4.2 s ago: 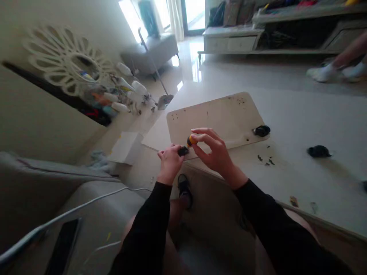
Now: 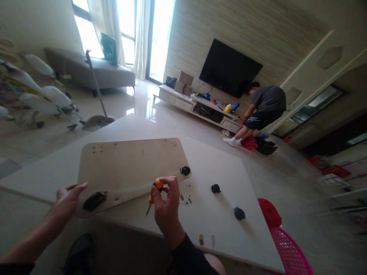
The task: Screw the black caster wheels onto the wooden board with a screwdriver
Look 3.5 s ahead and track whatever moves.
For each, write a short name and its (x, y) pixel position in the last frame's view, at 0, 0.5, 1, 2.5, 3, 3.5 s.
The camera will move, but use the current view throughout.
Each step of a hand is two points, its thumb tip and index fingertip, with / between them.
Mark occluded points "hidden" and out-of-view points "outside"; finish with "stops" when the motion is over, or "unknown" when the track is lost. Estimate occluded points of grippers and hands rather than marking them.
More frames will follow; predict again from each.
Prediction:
yellow and black screwdriver: (155, 190) (148, 192) (146, 194) (144, 192) (142, 197) (142, 201)
wooden board with two caster wheels: hidden hidden (135, 170) (136, 169) (147, 166) (148, 167)
right hand: (155, 189)/(158, 183) (146, 191)/(148, 184) (143, 193)/(146, 186) (141, 196)/(142, 189) (139, 197)/(146, 188) (140, 200)/(151, 186)

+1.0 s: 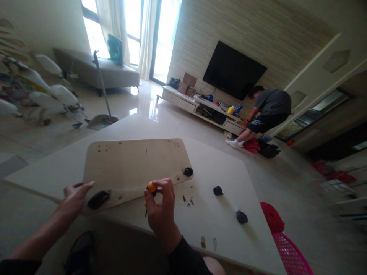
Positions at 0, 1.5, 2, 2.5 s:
yellow and black screwdriver: (150, 193) (148, 192) (146, 197) (147, 201)
wooden board with two caster wheels: (138, 170) (139, 168) (151, 165) (151, 167)
left hand: (92, 180)/(82, 184) (93, 181)/(82, 185) (95, 182)/(87, 182) (102, 181)/(87, 183)
right hand: (147, 193)/(150, 186) (145, 196)/(147, 188) (143, 196)/(150, 188) (144, 199)/(156, 186)

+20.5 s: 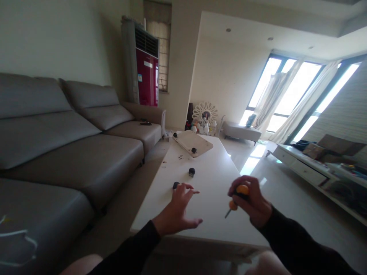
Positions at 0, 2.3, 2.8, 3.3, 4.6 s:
yellow and black screwdriver: (238, 196) (191, 194) (199, 213) (199, 206) (203, 210)
wooden board with two caster wheels: (193, 143) hidden hidden (245, 182) (234, 195)
left hand: (198, 222)/(200, 197) (185, 196)/(185, 203) (193, 215)/(191, 221) (196, 212)/(195, 219) (198, 215)/(195, 223)

